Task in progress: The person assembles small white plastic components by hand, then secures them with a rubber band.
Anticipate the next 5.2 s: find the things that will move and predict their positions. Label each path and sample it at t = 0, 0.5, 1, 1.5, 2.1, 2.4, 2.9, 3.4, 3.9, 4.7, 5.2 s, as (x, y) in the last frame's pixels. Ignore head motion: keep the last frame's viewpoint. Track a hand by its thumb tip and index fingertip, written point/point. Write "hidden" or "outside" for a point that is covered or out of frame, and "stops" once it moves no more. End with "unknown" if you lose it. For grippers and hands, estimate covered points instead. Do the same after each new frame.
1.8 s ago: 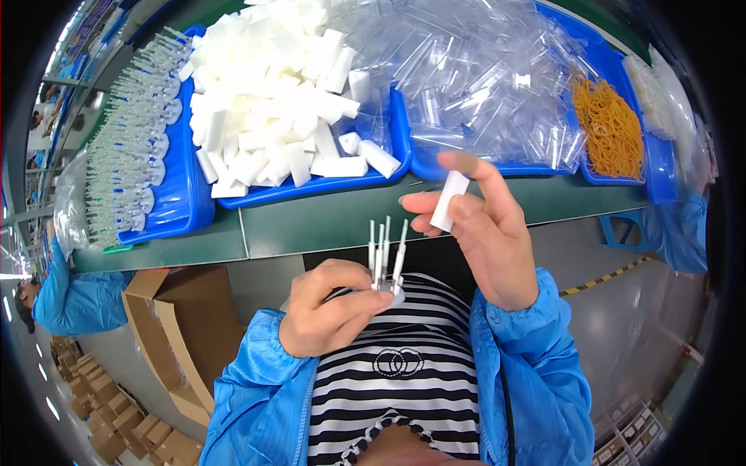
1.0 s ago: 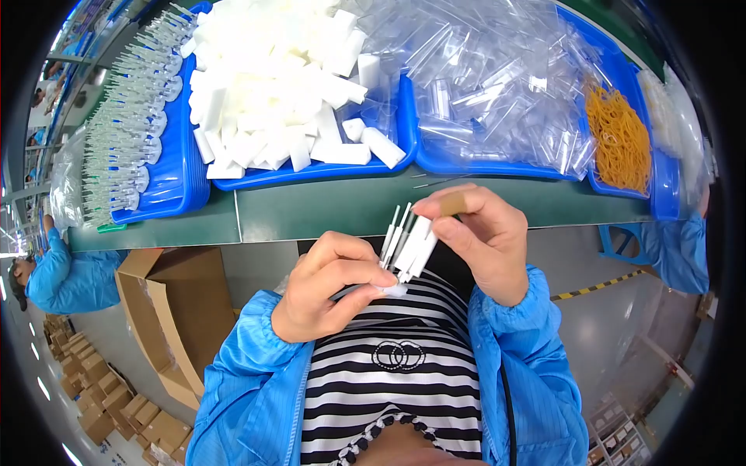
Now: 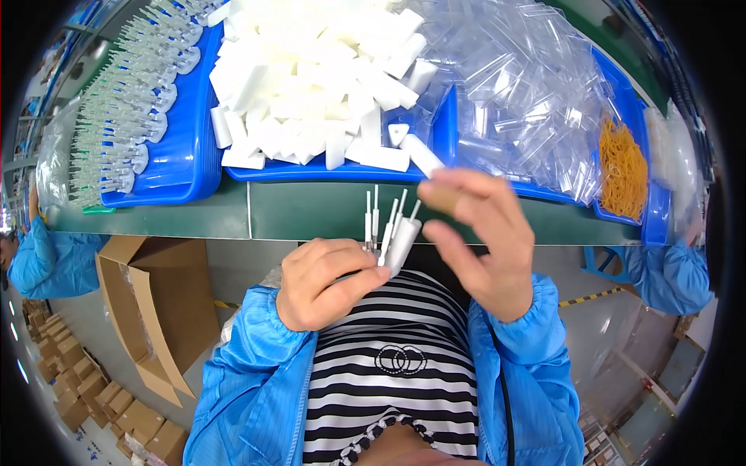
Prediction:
white pronged plastic holder: (382, 248) (379, 233) (408, 267) (395, 256) (359, 232) (365, 229) (402, 269) (390, 262) (373, 246) (378, 245) (396, 270)
white foam wedge: (402, 245) (398, 226) (426, 266) hidden hidden hidden hidden hidden hidden hidden hidden
white foam wedge: (421, 155) (434, 168) (464, 210) (411, 264) (371, 220) (377, 219) hidden hidden hidden hidden hidden
white foam wedge: (397, 134) (397, 134) (397, 134) (397, 134) (418, 169) (428, 188) (446, 223) (412, 256) (387, 235) hidden hidden
white foam wedge: (381, 157) (381, 157) (381, 157) (381, 157) (381, 157) (381, 157) (381, 157) (381, 157) (381, 157) (416, 211) (450, 224)
left hand: (373, 277)/(385, 266) (376, 260)/(384, 251) (389, 301)/(407, 292) (391, 280)/(389, 265) (364, 255)/(362, 246) (365, 252)/(371, 249) (394, 301)/(411, 297) (384, 287)/(392, 281) (370, 269)/(366, 260) (368, 276)/(387, 261) (380, 306)/(404, 295)
right hand: (434, 228)/(431, 192) (450, 184)/(441, 158) (489, 192)/(466, 168) (423, 249)/(408, 228) (410, 138)/(408, 117) (411, 141)/(406, 122) (454, 186)/(452, 169) (408, 239)/(419, 224) (404, 216)/(408, 182) (427, 214)/(430, 193) (467, 214)/(463, 220)

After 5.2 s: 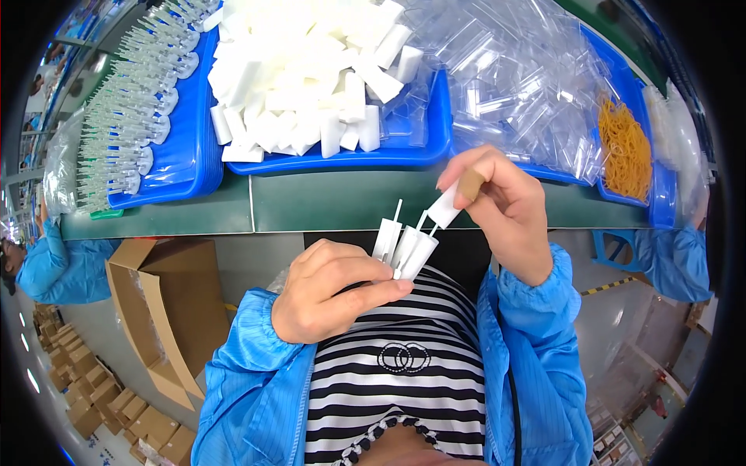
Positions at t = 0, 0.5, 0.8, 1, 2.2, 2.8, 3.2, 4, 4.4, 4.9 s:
white pronged plastic holder: (397, 256) (405, 259) (404, 256) (397, 250) (351, 227) (391, 239) (391, 236) (400, 243) (409, 232) (391, 215)
white foam wedge: (448, 205) (451, 209) (447, 217) (417, 238) hidden hidden hidden hidden hidden hidden
white foam wedge: hidden hidden hidden hidden hidden (419, 157) (402, 186) (403, 246) hidden hidden
left hand: (383, 294)/(406, 280) (388, 299)/(411, 285) (389, 295)/(412, 281) (385, 285)/(408, 272) (352, 251)/(347, 242) (374, 280)/(395, 260) (379, 275)/(401, 255) (383, 259)/(380, 245) (399, 263)/(397, 231) (390, 246)/(381, 214)
right hand: (466, 196)/(461, 200) (462, 198)/(460, 211) (458, 202)/(458, 213) (447, 220)/(436, 231) (381, 124)/(355, 105) (428, 152)/(414, 120) (418, 176)/(413, 153) (403, 258)/(409, 230) (404, 264)/(415, 237) (429, 127)/(418, 110)

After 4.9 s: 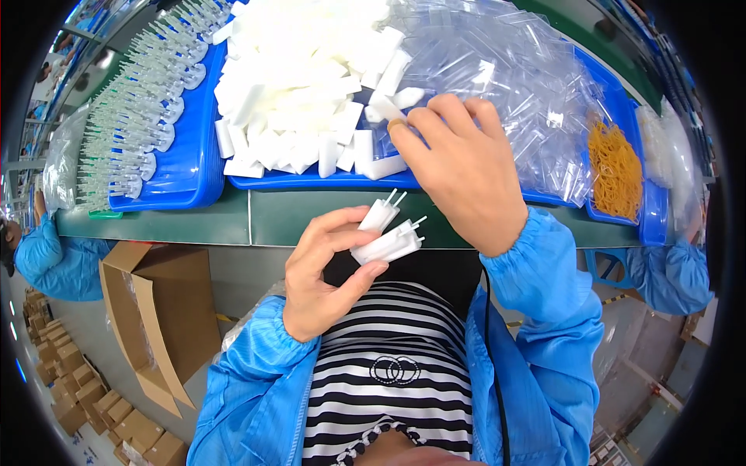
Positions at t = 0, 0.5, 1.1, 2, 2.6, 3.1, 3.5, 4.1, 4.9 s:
white pronged plastic holder: (382, 235) (371, 220) (387, 226) (385, 235) (383, 243) (381, 242) (382, 237) (390, 254) (367, 225)
clear plastic sleeve: hidden (409, 184) (449, 214) (425, 234) (419, 236) (422, 237) (416, 234) (413, 258) hidden
left hand: (381, 264)/(373, 233) (370, 245)/(363, 217) (383, 248)/(378, 221) (379, 245)/(382, 226) (385, 254)/(384, 234) (381, 255)/(379, 237) (379, 262)/(380, 231) (377, 290)/(362, 259) (362, 252)/(358, 221)
right hand: (421, 153)/(412, 135) (432, 205)/(423, 177) (455, 220)/(457, 193) (429, 242)/(433, 223) (427, 244)/(429, 225) (424, 250)/(428, 230) (416, 243)/(417, 217) (418, 273)/(429, 235) (425, 159)/(420, 134)

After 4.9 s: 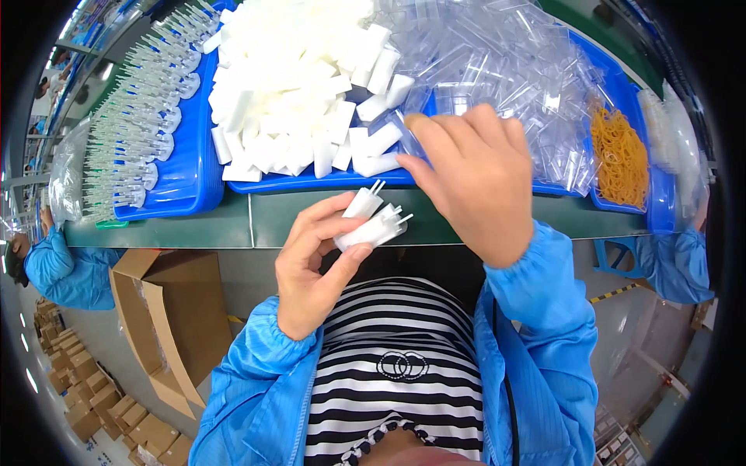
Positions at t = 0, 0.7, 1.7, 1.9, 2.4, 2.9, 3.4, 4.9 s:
white pronged plastic holder: (369, 223) (377, 223) (395, 227) (396, 224) (397, 235) (400, 232) (407, 245) (378, 261)
clear plastic sleeve: (408, 135) (438, 192) (473, 216) (462, 223) (443, 232) (447, 228) (426, 254) hidden
left hand: (365, 250)/(360, 219) (375, 247)/(370, 220) (383, 248)/(392, 222) (388, 246)/(391, 218) (393, 248)/(396, 225) (401, 253)/(402, 227) (384, 273)/(388, 236) (377, 291)/(373, 251)
right hand: (425, 154)/(419, 129) (421, 204)/(426, 159) (462, 218)/(474, 188) (449, 225)/(457, 196) (429, 236)/(439, 213) (435, 233)/(446, 210) (448, 231)/(449, 200) (399, 282)/(402, 262)

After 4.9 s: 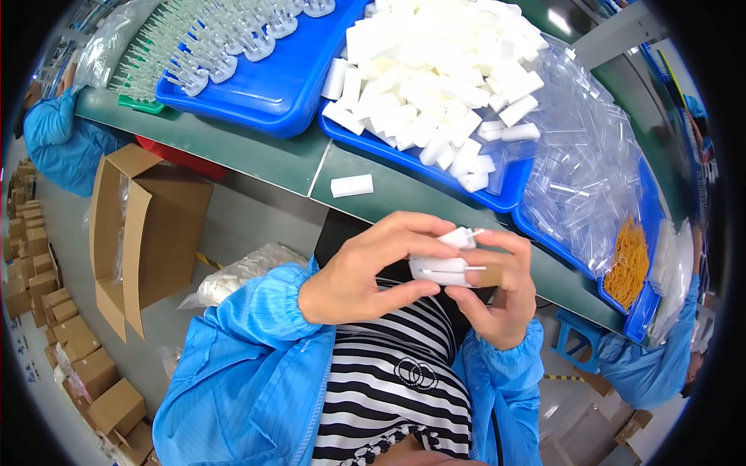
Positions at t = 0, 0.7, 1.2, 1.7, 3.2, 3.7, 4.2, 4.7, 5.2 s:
white pronged plastic holder: (443, 261) (326, 185) (476, 250) (491, 253) hidden (475, 247) (473, 256) (480, 246) (496, 270)
white foam wedge: (352, 185) (375, 215) hidden hidden hidden hidden hidden hidden hidden
clear plastic sleeve: hidden hidden hidden (569, 218) (534, 253) (518, 263) (509, 269) (508, 262) (505, 281)
left hand: (428, 289)/(450, 250) (304, 208)/(302, 171) (456, 270)/(472, 245) (476, 269)/(492, 249) unknown
right hand: (447, 287)/(468, 270) (401, 237)/(388, 210) (580, 235)/(589, 212) (565, 229)/(579, 215) (527, 259)/(534, 235) (511, 265)/(524, 242) (503, 273)/(518, 263) (508, 266)/(521, 245) (522, 282)/(535, 266)

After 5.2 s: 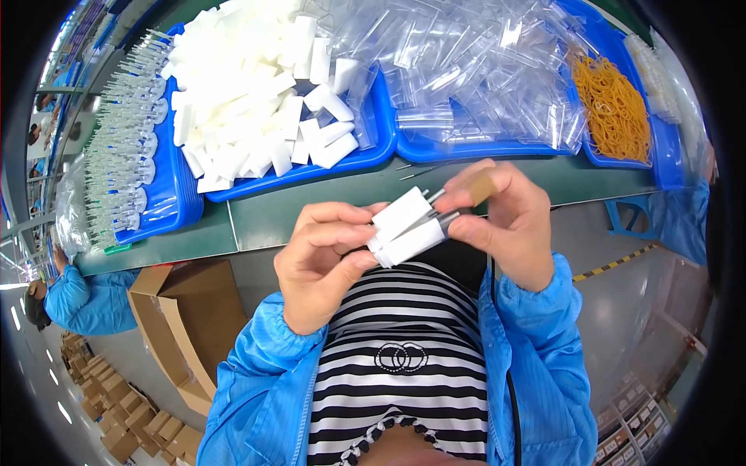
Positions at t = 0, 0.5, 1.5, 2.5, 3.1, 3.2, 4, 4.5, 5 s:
white pronged plastic holder: (404, 231) (401, 241) (395, 228) (379, 213) (372, 211) (362, 210) (400, 192) (399, 196) (399, 207)
clear plastic sleeve: hidden hidden hidden hidden hidden hidden (455, 109) (450, 179) (439, 202)
left hand: (373, 255)/(368, 230) (384, 272)/(385, 226) (405, 269)/(379, 222) (387, 246)/(387, 217) (351, 235)/(346, 194) (334, 224)/(347, 184) (392, 220)/(387, 183) (396, 223)/(391, 189) (396, 224)/(397, 200)
right hand: (448, 224)/(457, 197) (431, 263)/(440, 239) (416, 248)/(413, 206) (396, 239)/(410, 224) (450, 145)/(437, 121) (483, 84)/(452, 47) (456, 131)/(450, 57) (451, 189)/(462, 138) (440, 209)/(448, 177)

